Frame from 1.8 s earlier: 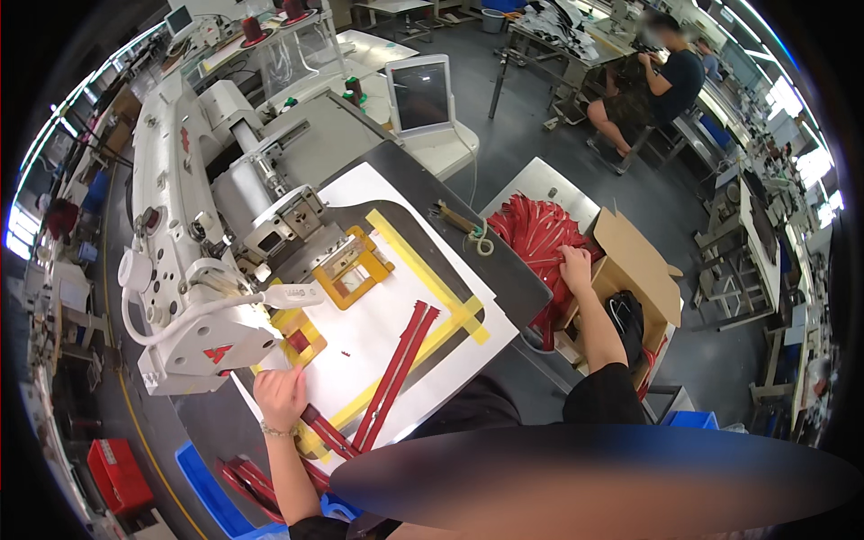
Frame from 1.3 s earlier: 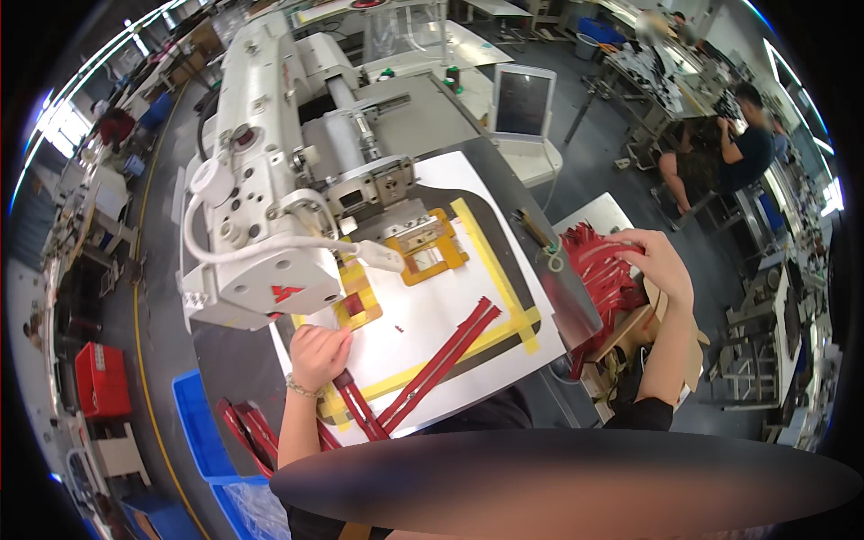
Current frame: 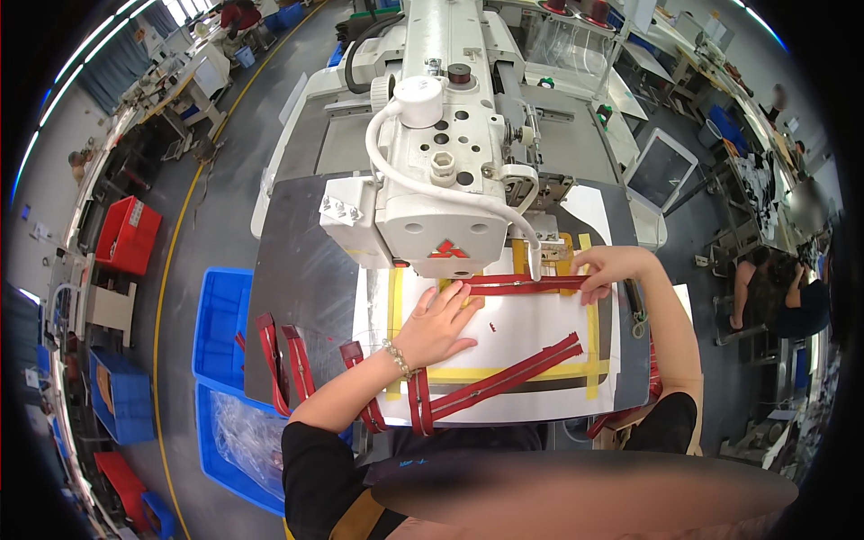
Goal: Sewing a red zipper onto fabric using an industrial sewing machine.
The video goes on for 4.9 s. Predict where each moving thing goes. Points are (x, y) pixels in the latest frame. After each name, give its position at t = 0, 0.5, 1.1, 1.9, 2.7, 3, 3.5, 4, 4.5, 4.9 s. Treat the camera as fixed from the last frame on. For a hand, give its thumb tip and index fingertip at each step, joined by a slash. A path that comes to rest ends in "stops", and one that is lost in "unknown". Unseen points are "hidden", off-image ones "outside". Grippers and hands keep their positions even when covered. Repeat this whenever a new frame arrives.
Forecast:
red zipper: (537, 285) (541, 287) (550, 286) (544, 287) (542, 284) (543, 281) (547, 287) (569, 279) stops
right hand: (583, 290)/(575, 285) (552, 251)/(551, 244) (508, 299)/(499, 284) (570, 298)/(560, 278) (579, 284)/(565, 272) (532, 296)/(513, 284) (521, 306)/(502, 293) (520, 308)/(503, 292) (521, 316)/(504, 296) (518, 317)/(498, 303)

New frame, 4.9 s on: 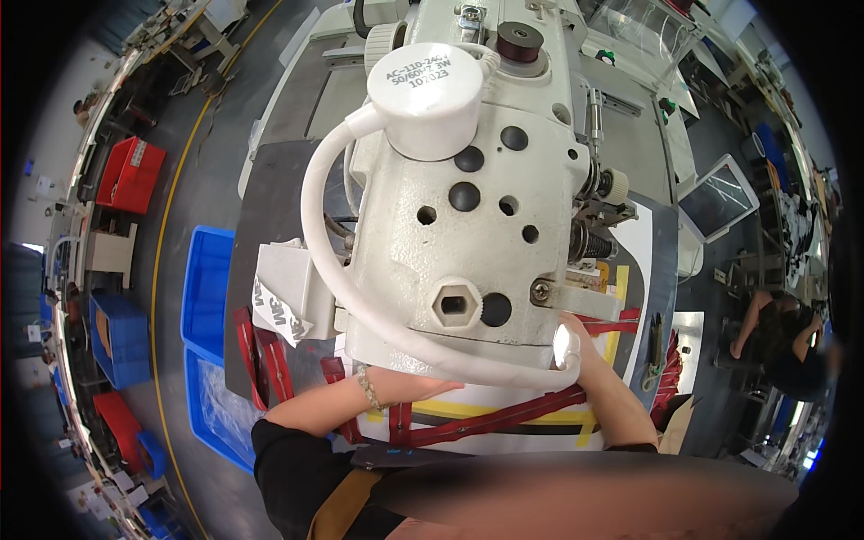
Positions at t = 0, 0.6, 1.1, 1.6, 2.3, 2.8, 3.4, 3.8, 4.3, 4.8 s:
red zipper: (595, 325) (601, 324) (606, 323) (608, 325) (586, 324) (572, 325) (569, 321) stops
left hand: (442, 377)/(464, 351) (465, 385)/(474, 362) (471, 385)/(469, 364) (470, 388)/(475, 362) (456, 350)/(463, 330) (453, 332)/(464, 310) (448, 327)/(467, 309) (446, 326)/(469, 308) (447, 328)/(469, 308) (446, 330)/(457, 308)
right hand: (530, 345)/(511, 326) (538, 340)/(521, 323) (540, 343)/(524, 327) (539, 342)/(524, 328) (504, 344)/(493, 326) (502, 338)/(495, 324) (501, 339)/(493, 324) (501, 339)/(493, 326) (500, 338)/(493, 329) (496, 344)/(489, 327)

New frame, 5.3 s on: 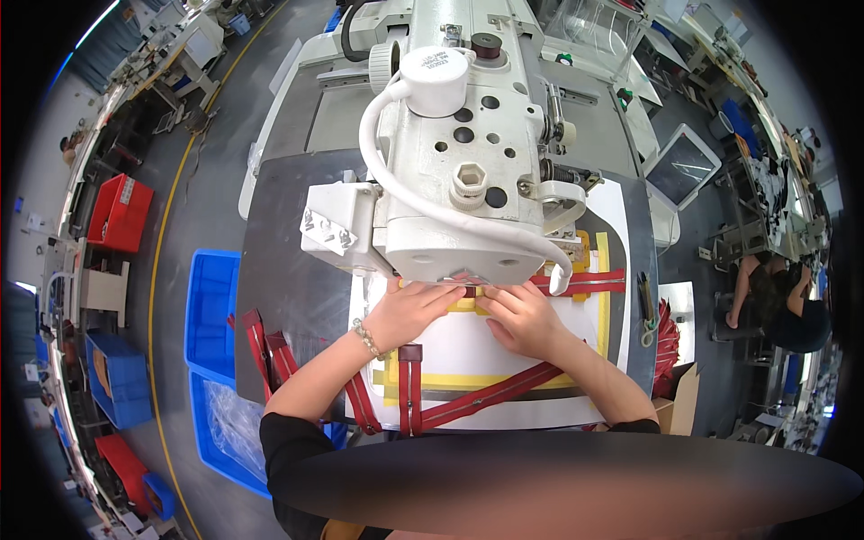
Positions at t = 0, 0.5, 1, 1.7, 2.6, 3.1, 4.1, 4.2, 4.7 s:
red zipper: (552, 283) (554, 285) (553, 288) (574, 285) (548, 285) stops
left hand: (442, 316)/(459, 291) (445, 313)/(461, 290) (444, 308)/(463, 295) (450, 319)/(477, 300) (449, 314)/(471, 292) (447, 312)/(460, 292) (449, 311)/(457, 287) stops

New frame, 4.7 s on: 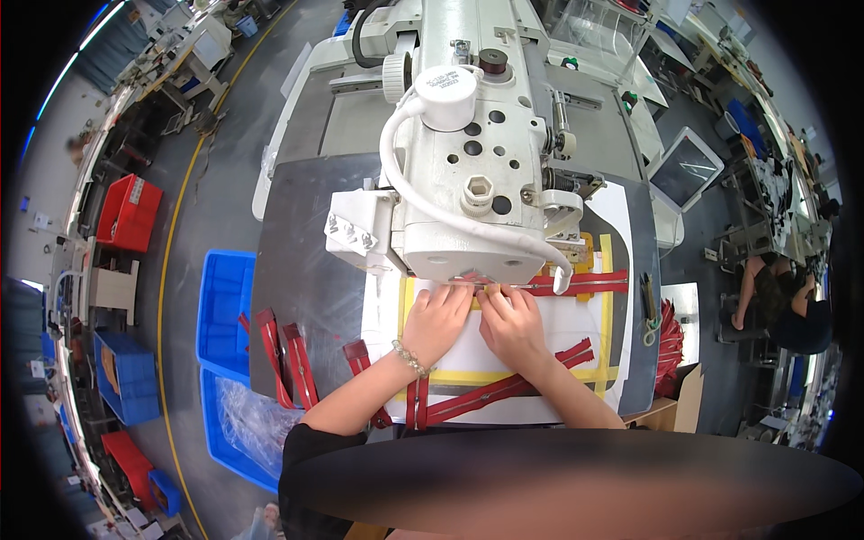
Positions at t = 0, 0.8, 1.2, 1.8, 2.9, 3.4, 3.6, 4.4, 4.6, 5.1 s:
red zipper: (549, 285) (551, 285) (551, 285) (551, 285) (555, 283) (552, 282) (553, 281) (559, 265) (558, 265) (561, 284)
left hand: (459, 310)/(465, 284) (461, 308)/(464, 285) (458, 308)/(463, 287) (455, 309)/(465, 287) (454, 304)/(465, 282) (451, 305)/(461, 281) (444, 302)/(455, 279) (456, 292)/(451, 266) (454, 294)/(449, 266) (457, 312)/(452, 276)
right hand: (488, 317)/(483, 292) (488, 314)/(482, 292) (488, 315)/(482, 293) (488, 316)/(483, 293) (486, 313)/(481, 290) (484, 313)/(480, 294) (484, 317)/(482, 299) (493, 303)/(491, 289) (495, 301)/(493, 288) (493, 320)/(492, 308)

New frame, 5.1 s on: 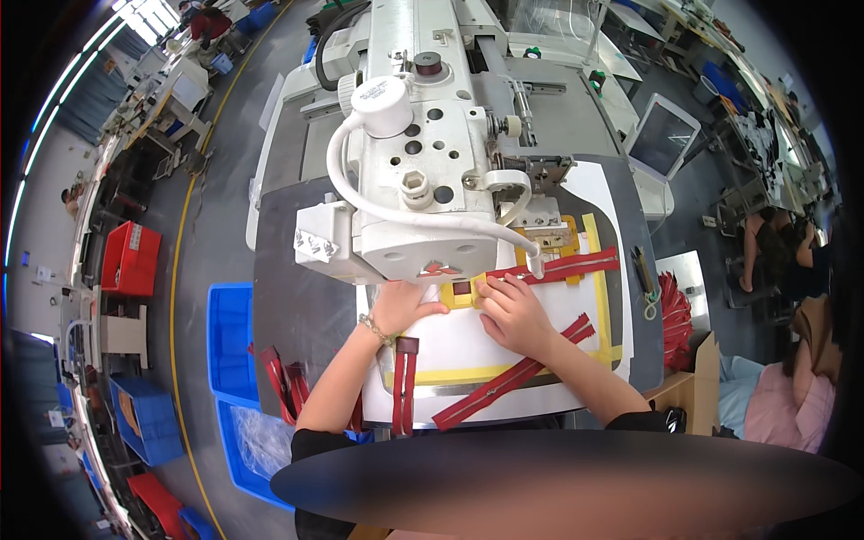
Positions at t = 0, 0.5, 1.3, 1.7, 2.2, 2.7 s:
left hand: (451, 312)/(441, 278) (451, 311)/(426, 269) (448, 309)/(432, 277) (449, 311)/(435, 289) (448, 313)/(433, 306) (446, 308)/(434, 306)
right hand: (486, 315)/(483, 304) (487, 312)/(483, 301) (489, 236)/(494, 202) (505, 267)/(512, 244) (489, 276)/(501, 280) (468, 278)/(471, 271)

